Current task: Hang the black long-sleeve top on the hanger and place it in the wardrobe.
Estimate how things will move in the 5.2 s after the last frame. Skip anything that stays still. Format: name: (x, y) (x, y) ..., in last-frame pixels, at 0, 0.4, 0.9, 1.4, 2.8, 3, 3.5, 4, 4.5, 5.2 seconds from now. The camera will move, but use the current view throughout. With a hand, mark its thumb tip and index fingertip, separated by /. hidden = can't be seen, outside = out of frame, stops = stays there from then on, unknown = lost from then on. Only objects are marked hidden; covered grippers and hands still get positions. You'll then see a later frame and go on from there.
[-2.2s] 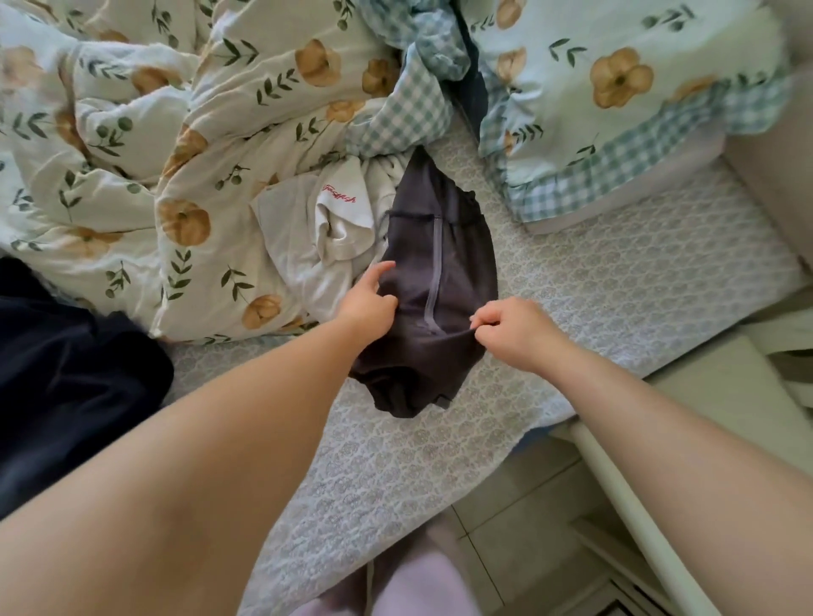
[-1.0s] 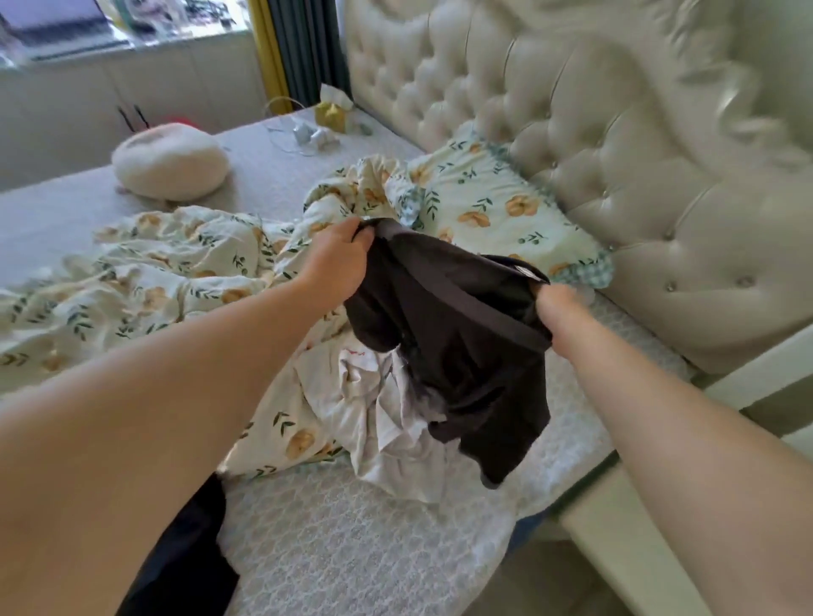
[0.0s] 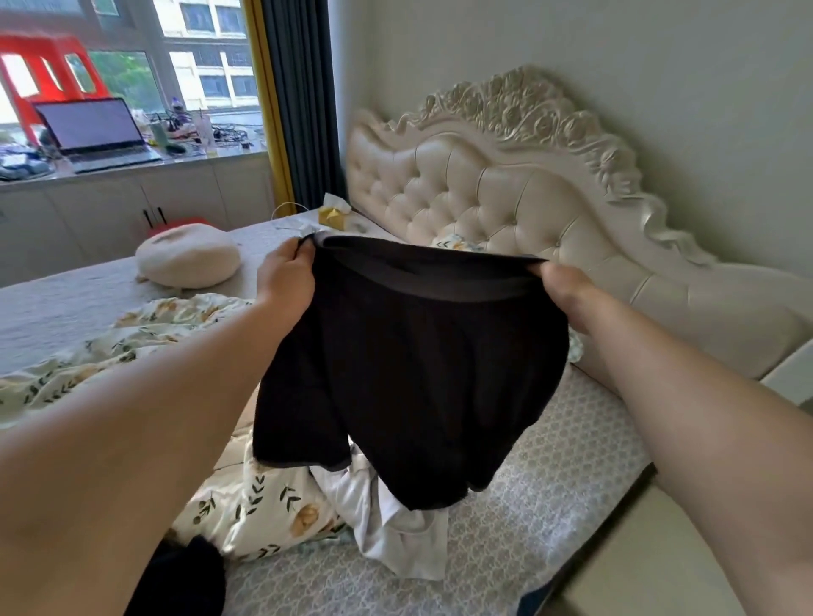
black long-sleeve top: (413, 362) (436, 359) (412, 395) (405, 386) (404, 374) (404, 381) (438, 316) (401, 348) (430, 429) outside
left hand: (307, 237)/(320, 239) (313, 202)/(331, 211) (312, 267)/(314, 274) (318, 269)/(331, 287) (296, 236)/(288, 233) (293, 244)/(288, 239) (282, 98)/(280, 106) (292, 117)/(263, 121) (311, 225)/(336, 226) (707, 448)/(655, 486)
right hand: (514, 264)/(506, 279) (540, 214)/(543, 233) (487, 285)/(505, 248) (527, 268)/(525, 265) (492, 256)/(499, 257) (491, 329)/(488, 319) (543, 144)/(534, 167) (571, 138)/(581, 135) (623, 171)/(621, 163) outside

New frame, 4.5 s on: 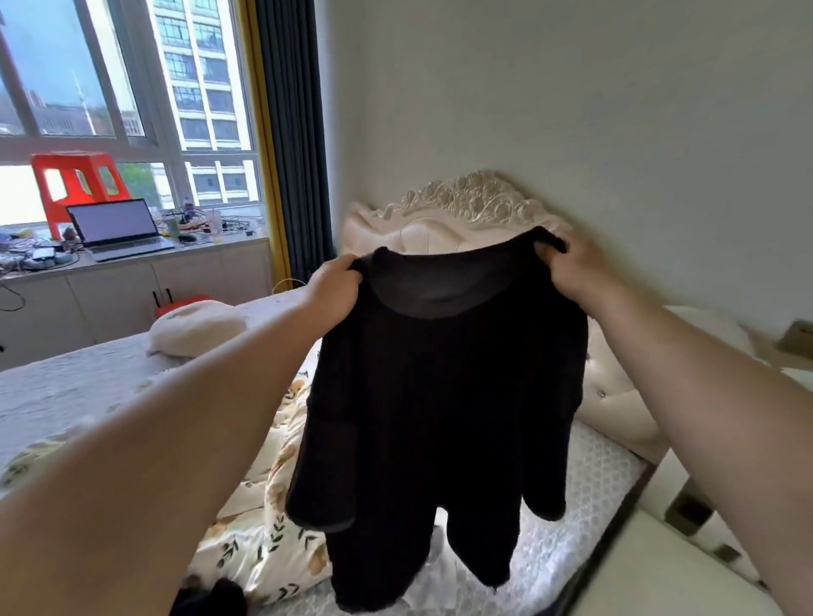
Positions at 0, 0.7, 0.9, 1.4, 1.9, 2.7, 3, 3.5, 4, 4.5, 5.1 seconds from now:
black long-sleeve top: (438, 406) (571, 593) outside hidden hidden hidden hidden hidden hidden hidden hidden
left hand: (358, 279)/(374, 279) (563, 351)/(549, 377) (646, 407)/(621, 445) unknown
right hand: (534, 241)/(535, 237) (798, 384)/(773, 381) outside unknown

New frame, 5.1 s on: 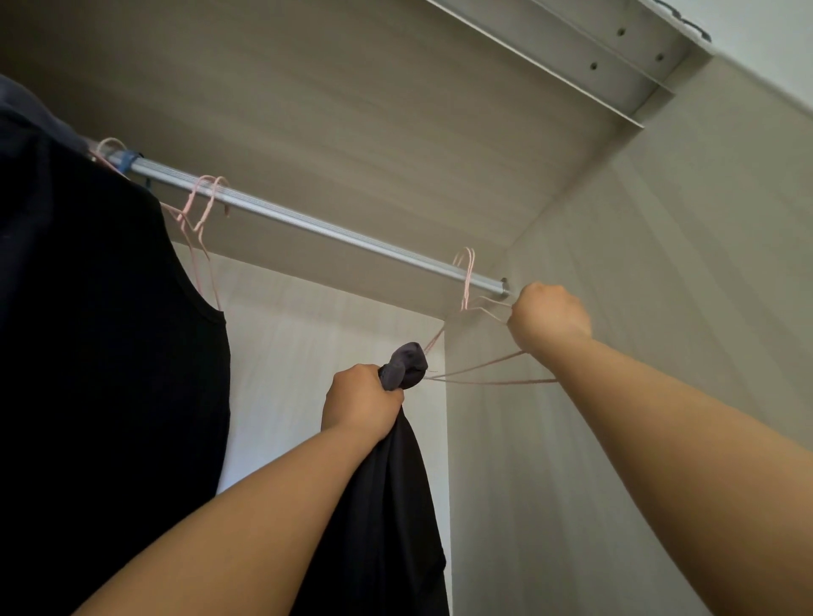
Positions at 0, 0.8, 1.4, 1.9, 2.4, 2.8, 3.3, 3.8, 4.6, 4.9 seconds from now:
black long-sleeve top: (381, 514) (377, 529) (388, 521) (352, 585) outside hidden hidden hidden hidden hidden
pink wire hanger: (476, 343) (474, 359) (433, 348) (410, 328) (354, 563) outside hidden hidden hidden hidden
left hand: (387, 386)/(388, 395) (387, 399)/(385, 410) (394, 391)/(395, 402) (390, 437)/(372, 451) outside outside unknown
right hand: (536, 309)/(530, 309) (526, 333)/(528, 321) (509, 319)/(496, 317) (502, 356)/(492, 350) (488, 610)/(477, 593) outside unknown

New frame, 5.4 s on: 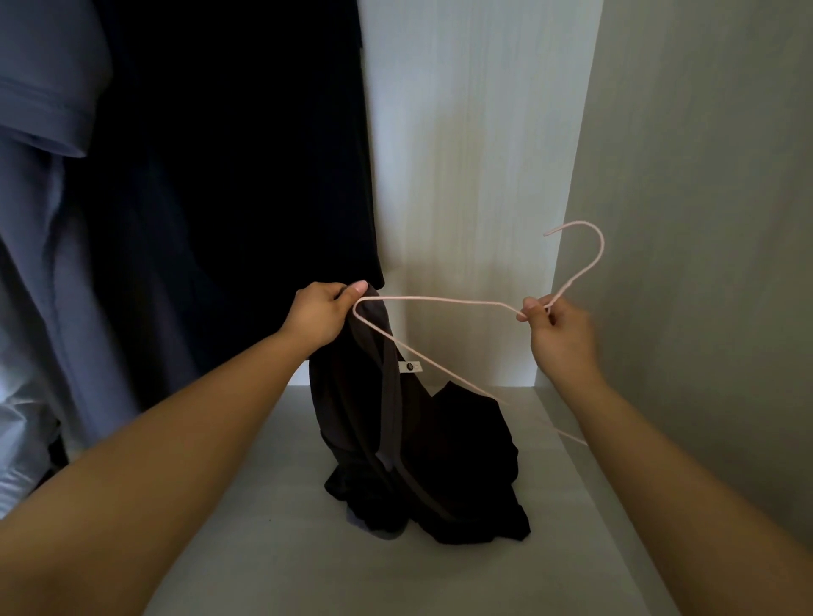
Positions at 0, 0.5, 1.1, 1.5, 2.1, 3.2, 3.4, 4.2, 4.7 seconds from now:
black long-sleeve top: (413, 438) (417, 438) (423, 436) (423, 435) (410, 430) (431, 425) (434, 426) (447, 428) (440, 414)
pink wire hanger: (483, 343) (487, 346) (465, 359) (466, 346) (416, 322) (401, 336) (402, 344) (441, 354) (430, 325)
left hand: (361, 280)/(357, 311) (372, 280)/(370, 314) (455, 324)/(445, 314) (429, 300)/(411, 317) (384, 300)/(390, 294) (368, 306)/(374, 302) (370, 317)/(374, 308) (417, 317)/(418, 323) (397, 291)/(396, 297)
right hand: (529, 298)/(516, 315) (534, 301)/(519, 318) (489, 302)/(480, 325) (487, 284)/(477, 302) (411, 387)/(432, 388) (541, 378)/(543, 396) (547, 376)/(543, 372) (496, 314)/(513, 335) (492, 291)/(484, 295)

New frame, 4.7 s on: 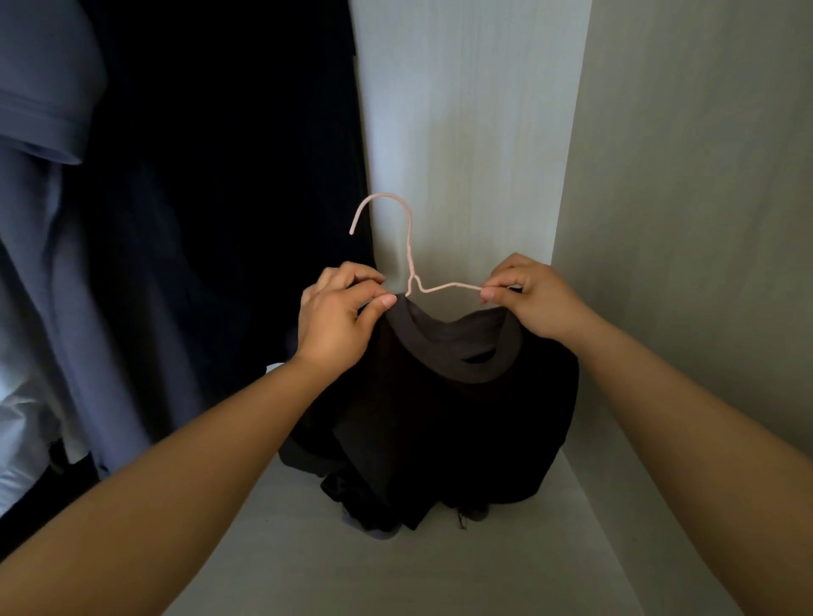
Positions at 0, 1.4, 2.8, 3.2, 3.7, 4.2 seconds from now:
black long-sleeve top: (432, 413) (432, 390) (527, 106) (470, 20) outside outside
pink wire hanger: (422, 325) (419, 282) outside outside outside outside
left hand: (388, 292)/(388, 298) (334, 273)/(350, 274) outside outside outside outside
right hand: (482, 292)/(475, 296) (532, 279)/(536, 294) outside outside outside outside

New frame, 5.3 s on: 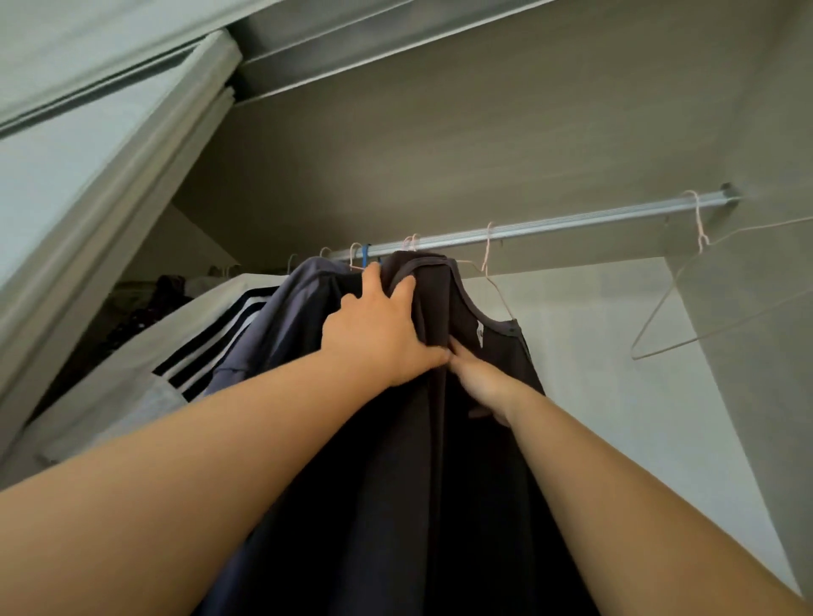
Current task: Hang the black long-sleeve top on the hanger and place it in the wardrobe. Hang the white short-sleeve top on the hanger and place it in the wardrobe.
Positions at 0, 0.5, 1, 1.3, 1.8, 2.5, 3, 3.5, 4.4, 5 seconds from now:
black long-sleeve top: (445, 438) (466, 546) (466, 546) (466, 546) hidden hidden hidden hidden hidden hidden
pink wire hanger: (476, 292) (495, 304) hidden hidden hidden hidden hidden hidden hidden hidden
left hand: (445, 347)/(411, 270) (471, 484)/(452, 410) outside unknown
right hand: (434, 339)/(445, 329) (462, 405)/(468, 378) outside unknown

